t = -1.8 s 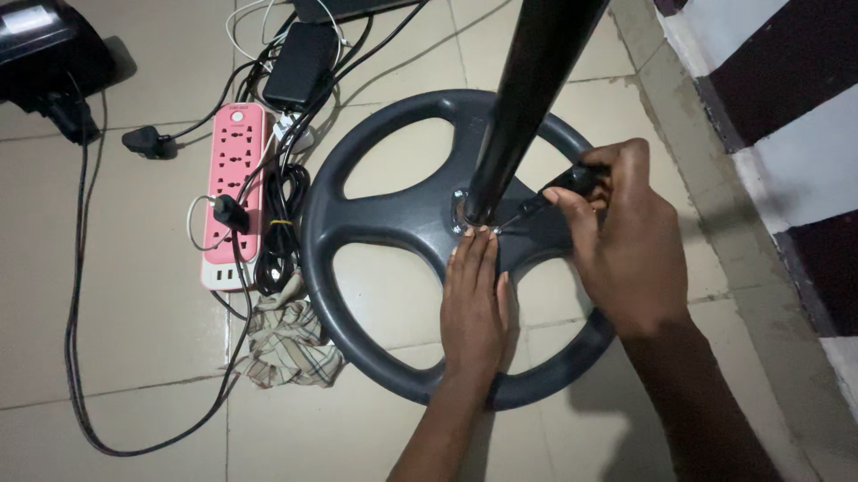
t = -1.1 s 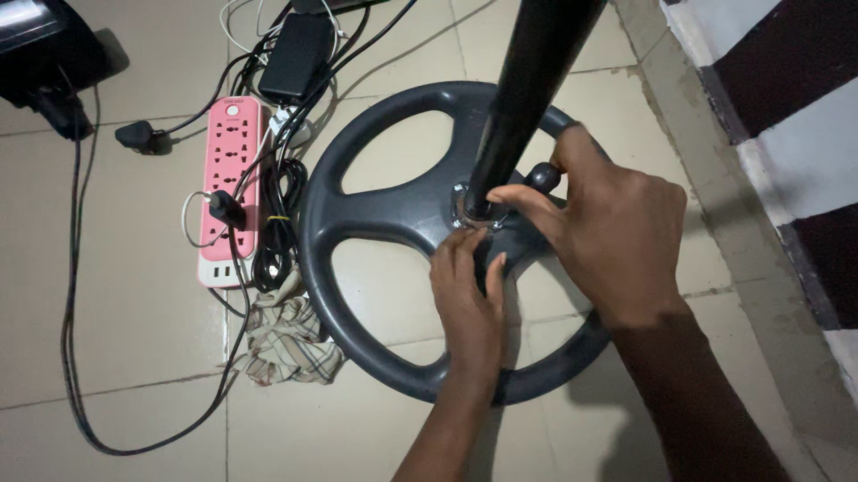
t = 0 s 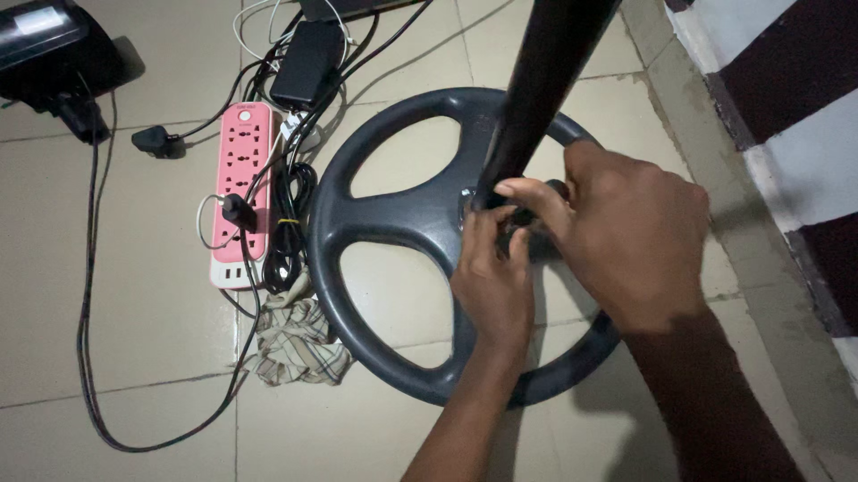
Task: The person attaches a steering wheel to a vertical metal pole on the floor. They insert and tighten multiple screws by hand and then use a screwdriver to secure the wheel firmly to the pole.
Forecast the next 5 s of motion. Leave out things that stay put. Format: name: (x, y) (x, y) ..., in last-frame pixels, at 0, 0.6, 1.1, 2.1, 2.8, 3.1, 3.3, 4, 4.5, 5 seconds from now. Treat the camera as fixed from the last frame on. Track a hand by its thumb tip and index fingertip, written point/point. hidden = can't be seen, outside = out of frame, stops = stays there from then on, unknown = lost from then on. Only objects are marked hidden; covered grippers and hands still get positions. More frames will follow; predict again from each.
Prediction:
black-handled screwdriver: (543, 198) (542, 195) (538, 204) (542, 198) (529, 211) (549, 193) (555, 199) (554, 213) (552, 203) (559, 205)
left hand: (521, 233)/(510, 212) (523, 232)/(506, 215) (511, 228)/(509, 219) (512, 231)/(505, 220) (503, 230)/(504, 214) (518, 230)/(508, 216) (515, 227)/(508, 217) (506, 234)/(511, 238) (508, 216)/(527, 230) (514, 217)/(529, 226)
right hand: (519, 197)/(577, 204) (521, 194)/(574, 204) (547, 222)/(543, 189) (532, 209)/(559, 196) (541, 232)/(512, 185) (531, 211)/(560, 186) (525, 212)/(578, 210) (532, 218)/(582, 221) (531, 213)/(577, 211) (537, 207)/(578, 207)

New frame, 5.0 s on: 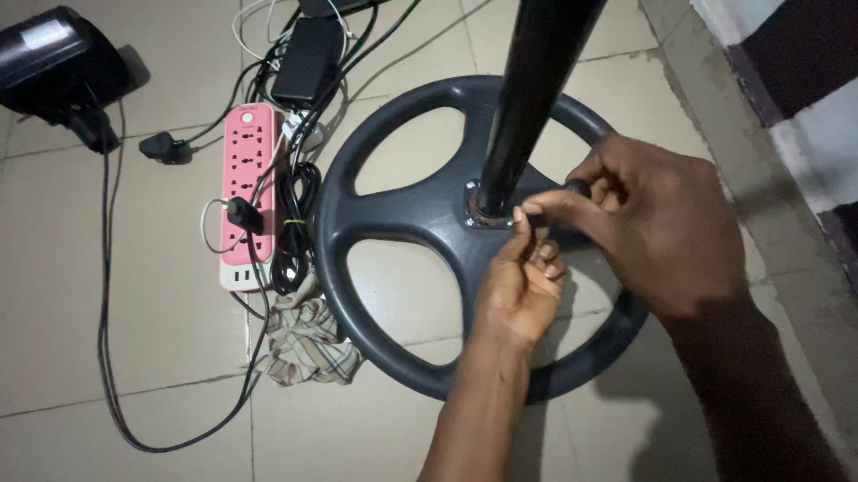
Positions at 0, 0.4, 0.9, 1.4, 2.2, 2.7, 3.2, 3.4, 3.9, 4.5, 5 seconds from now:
black-handled screwdriver: (563, 198) (545, 212) (546, 208) (560, 205) (549, 192) (534, 198) (538, 192) (541, 194) (572, 170) (531, 173) (547, 195)
black metal pole: (528, 94) (528, 94) (528, 94) (528, 94) (528, 94) (528, 94) (528, 94) (528, 94) (528, 94) (516, 70) (566, 35)
left hand: (517, 212)/(534, 220) (506, 214)/(525, 224) (514, 232)/(519, 229) (515, 216)/(532, 227) (508, 203)/(530, 217) (496, 245)/(467, 227) (507, 244)/(467, 217) (506, 246)/(467, 216) (504, 216)/(464, 185) (488, 216)/(456, 183) (498, 218)/(483, 182)
right hand: (537, 203)/(582, 200) (538, 241)/(526, 186) (530, 231)/(589, 225) (548, 224)/(571, 196) (529, 209)/(551, 190) (526, 218)/(520, 190) (533, 202)/(534, 188) (535, 202)/(538, 189) (564, 155)/(581, 130) (482, 189)/(497, 165) (497, 184)/(512, 176)

